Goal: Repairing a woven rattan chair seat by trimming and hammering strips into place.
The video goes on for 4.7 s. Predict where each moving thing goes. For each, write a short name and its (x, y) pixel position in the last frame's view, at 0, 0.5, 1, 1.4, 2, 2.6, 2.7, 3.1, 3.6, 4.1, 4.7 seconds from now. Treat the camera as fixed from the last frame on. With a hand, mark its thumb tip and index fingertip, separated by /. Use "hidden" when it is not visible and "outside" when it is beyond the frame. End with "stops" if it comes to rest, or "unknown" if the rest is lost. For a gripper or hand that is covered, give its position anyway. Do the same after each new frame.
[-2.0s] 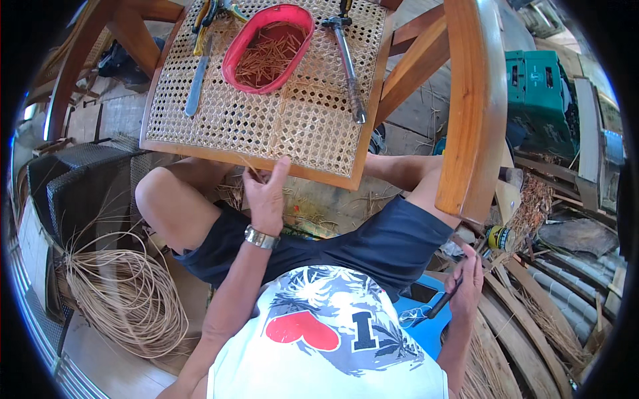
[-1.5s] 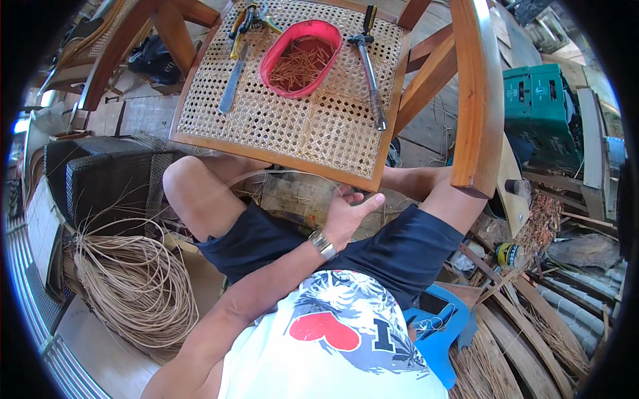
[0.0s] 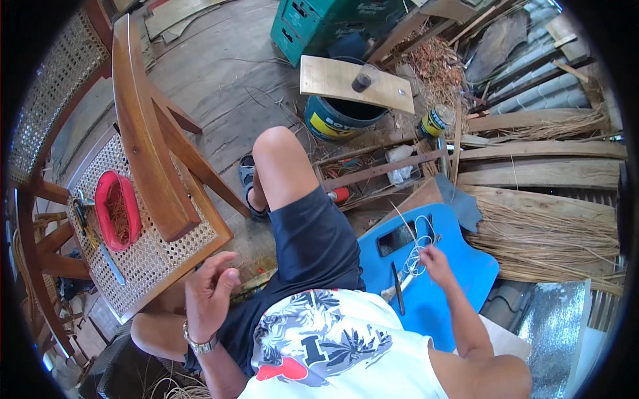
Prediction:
pink oval tub of pegs: (118, 209) (118, 209) (120, 208) (142, 244) (339, 202) (400, 147) (391, 148) (371, 163) (371, 182) (369, 173) hidden
thin rattan strip: (404, 221) hidden hidden hidden hidden (348, 229) (348, 229) (348, 229) (348, 229) (348, 229) hidden
left hand: (233, 273)/(231, 260) (127, 272)/(119, 271) (116, 229)/(110, 237) (121, 266)/(118, 262) (212, 294)/(202, 261) (189, 280)/(185, 271) (188, 283)/(184, 274) (188, 284)/(184, 278) (188, 284)/(183, 279) (152, 289)/(162, 296) (137, 301)/(139, 304)
right hand: (419, 256)/(419, 257) (364, 220)/(356, 210) (158, 198)/(144, 171) (148, 201)/(145, 180) (387, 180)/(379, 170) (422, 137)/(418, 129) (411, 138)/(408, 130) (387, 151)/(384, 146) (383, 162)/(383, 161) (380, 141)/(382, 139) (319, 218)/(311, 210)

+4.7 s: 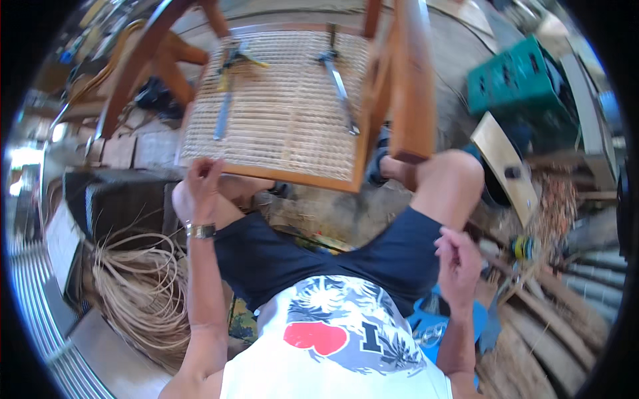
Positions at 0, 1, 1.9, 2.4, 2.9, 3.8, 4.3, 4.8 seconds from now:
metal-handled hammer: (339, 92) (343, 81) (347, 61) (298, 39) (267, 51) (296, 111) (465, 271) (424, 340)
slim black and yellow tool: (332, 37) (332, 37) (332, 31) (274, 15) (259, 53) hidden hidden hidden
flat steel knife blade: (223, 113) (237, 99) (233, 104) (239, 105) (205, 64) (173, 156) hidden hidden
orange and black pliers: (232, 58) (232, 58) (232, 58) (232, 58) (230, 55) (162, 123) (244, 217) (370, 234)
yellow-handled pruning shears: (245, 57) (245, 57) (245, 57) (245, 57) (246, 57) (241, 71) (415, 232) (426, 314)
left hand: (219, 161)/(216, 165) (242, 109)/(232, 113) (238, 111)/(228, 119) (241, 117)/(229, 124) (227, 63)/(213, 69) (152, 116)/(172, 114) (233, 231)/(250, 232) (373, 236)/(366, 245)
right hand: (442, 241)/(443, 230) (342, 86)/(354, 70) (327, 42)/(342, 48) (272, 28)/(289, 32) (259, 67)/(272, 61) (259, 92)/(265, 93) (441, 279)/(439, 256) (429, 343)/(434, 337)

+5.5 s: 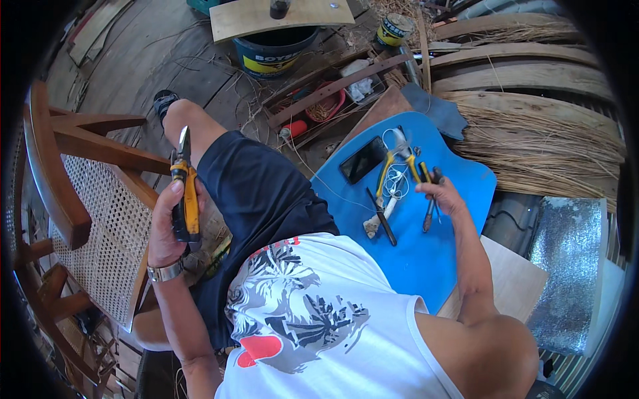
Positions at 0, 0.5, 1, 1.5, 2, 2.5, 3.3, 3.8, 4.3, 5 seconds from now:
metal-handled hammer: (432, 201) (432, 197) (416, 195) (406, 190) stops
orange and black pliers: (184, 195) (169, 207) (223, 173) (349, 167) (361, 177) (415, 166) (393, 199) stops
yellow-handled pruning shears: (401, 156) (414, 148) (412, 150) (412, 150) (412, 150) (412, 150) hidden hidden hidden hidden
clear plastic drinking cup: (280, 8) (280, 8) (280, 8) (280, 8) (280, 8) (280, 8) (280, 8) (280, 8) (282, 3) (227, 35)
left hand: (173, 183)/(198, 187) (157, 202)/(181, 203) (227, 175)/(233, 179) (333, 147)/(338, 167) (345, 143)/(348, 140) (231, 206)/(239, 187) (154, 239)/(164, 230) (172, 232)/(179, 228) (172, 224)/(177, 221) (228, 150)/(160, 70)
right hand: (418, 187)/(419, 183) (420, 174)/(423, 175) (419, 159)/(430, 160) (350, 131)/(320, 133) (346, 168)/(334, 164) (407, 166)/(413, 170) (373, 105)/(384, 98) (304, 28)/(326, 22) (266, 13)/(289, 2) (268, 90)/(218, 55)

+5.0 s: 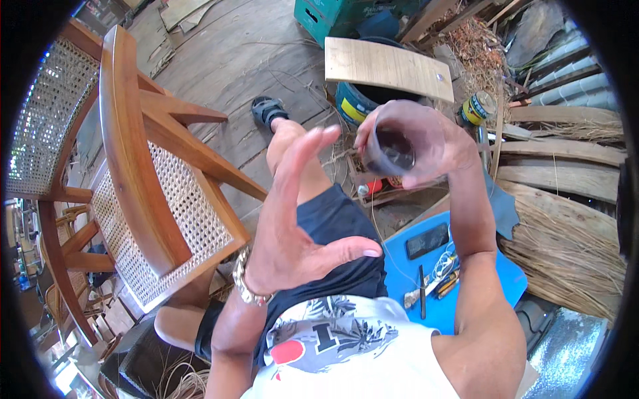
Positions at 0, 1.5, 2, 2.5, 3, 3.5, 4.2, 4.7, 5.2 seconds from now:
clear plastic drinking cup: (402, 140) (417, 346) hidden hidden hidden hidden hidden (315, 248) (259, 231)
left hand: (369, 250)/(321, 137) (266, 319)/(257, 315) (249, 304)/(246, 314) (249, 307)/(247, 302) (244, 304)/(247, 303) (266, 319)/(254, 300) (322, 347)/(280, 285) (351, 286)/(292, 197) (294, 246)/(245, 202)
right hand: (404, 193)/(367, 132) (384, 291)/(359, 251) outside outside unknown

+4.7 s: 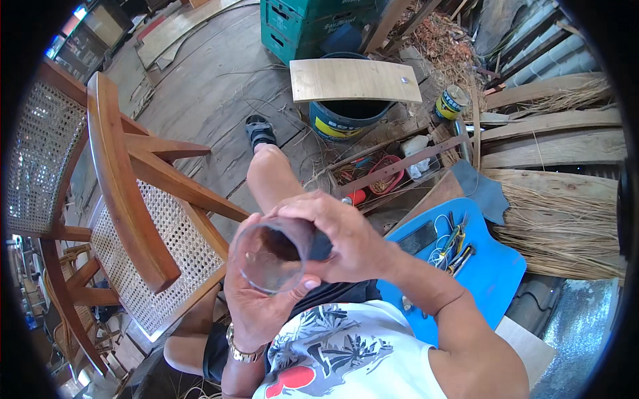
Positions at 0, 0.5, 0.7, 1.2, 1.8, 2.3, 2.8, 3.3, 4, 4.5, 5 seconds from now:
clear plastic drinking cup: (279, 254) (240, 253) (245, 255) (252, 242) (245, 224) (246, 223) (249, 246) (257, 256) (255, 257) (254, 256) (253, 263)
curved light plywood board: (355, 80) (355, 80) (353, 80) (348, 67) (347, 66) (347, 66) (347, 66) (347, 66) (347, 65) (348, 64) (350, 81)
blue sponge: hidden hidden hidden hidden hidden hidden (353, 107) (352, 107) (358, 94) (351, 93) (354, 111)
left hand: (321, 287)/(261, 215) (273, 260)/(226, 226) (278, 266)/(234, 230) (280, 256)/(244, 218) (274, 237)/(236, 203) (272, 234)/(238, 203) (275, 257)/(240, 223) (284, 269)/(248, 235) (283, 266)/(247, 235) stops
right hand: (295, 267)/(281, 215) (340, 119)/(335, 113) (365, 91)/(360, 101) (356, 75)/(356, 79) (355, 101)/(367, 100) (348, 128)/(357, 124) (352, 112)/(351, 104) (351, 108)/(355, 108) (357, 73)/(356, 81) (352, 77)/(351, 81) (357, 94)/(353, 100)

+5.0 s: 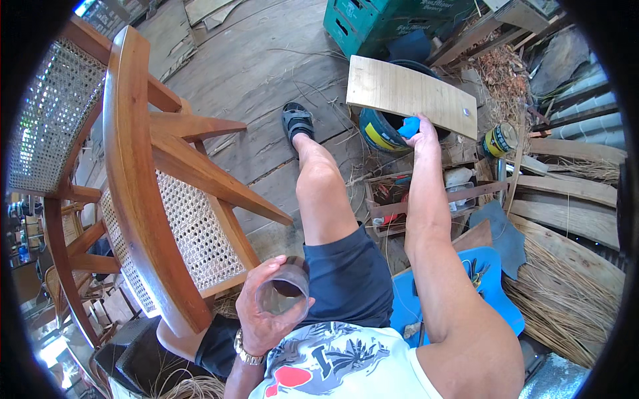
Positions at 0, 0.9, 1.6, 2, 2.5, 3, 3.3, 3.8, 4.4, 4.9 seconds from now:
clear plastic drinking cup: (284, 290) (291, 288) (292, 278) (295, 277) (281, 316) (205, 349) (213, 366) (284, 320) (266, 371) (236, 351)
blue sponge: (409, 127) (372, 141) (419, 121) (418, 128) (457, 139) (390, 95) (392, 85) (426, 181) (236, 313) (197, 297)
left hand: (313, 303)/(279, 263) (319, 300)/(288, 260) (319, 290)/(287, 248) (320, 287)/(290, 246) (301, 325)/(261, 294) (225, 352)/(189, 340) (232, 365)/(200, 355) (306, 335)/(280, 296) (289, 380)/(254, 342) (269, 360)/(228, 327)
right hand: (418, 111)/(411, 115) (357, 137)/(367, 140) (407, 92)/(410, 110) (412, 121)/(411, 112) (469, 119)/(451, 115) (416, 63)/(372, 66) (409, 61)/(385, 63) (428, 173)/(429, 165) (271, 296)/(250, 255) (283, 301)/(249, 268)

